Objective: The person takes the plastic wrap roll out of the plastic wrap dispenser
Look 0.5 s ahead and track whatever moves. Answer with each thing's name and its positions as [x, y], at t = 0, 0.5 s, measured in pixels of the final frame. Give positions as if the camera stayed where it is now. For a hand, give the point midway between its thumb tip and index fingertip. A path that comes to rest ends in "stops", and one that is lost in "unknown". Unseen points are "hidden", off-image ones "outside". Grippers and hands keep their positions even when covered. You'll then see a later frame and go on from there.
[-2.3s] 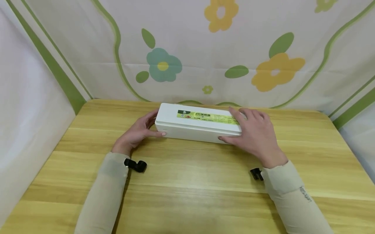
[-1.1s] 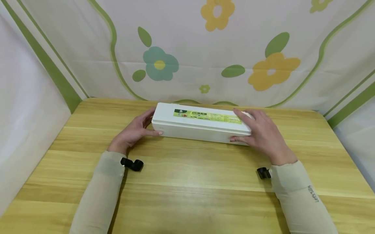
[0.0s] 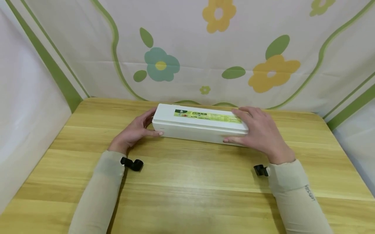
right hand: [229, 126] [216, 122]

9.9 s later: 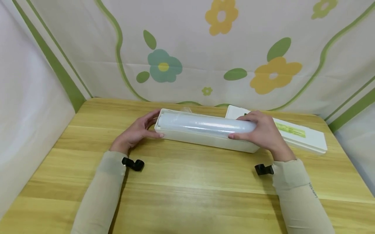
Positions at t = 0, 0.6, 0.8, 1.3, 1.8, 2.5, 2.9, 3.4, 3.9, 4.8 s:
right hand: [233, 131] [233, 127] [231, 128] [231, 131] [228, 129] [226, 128] [223, 130] [225, 129] [227, 126] [231, 134]

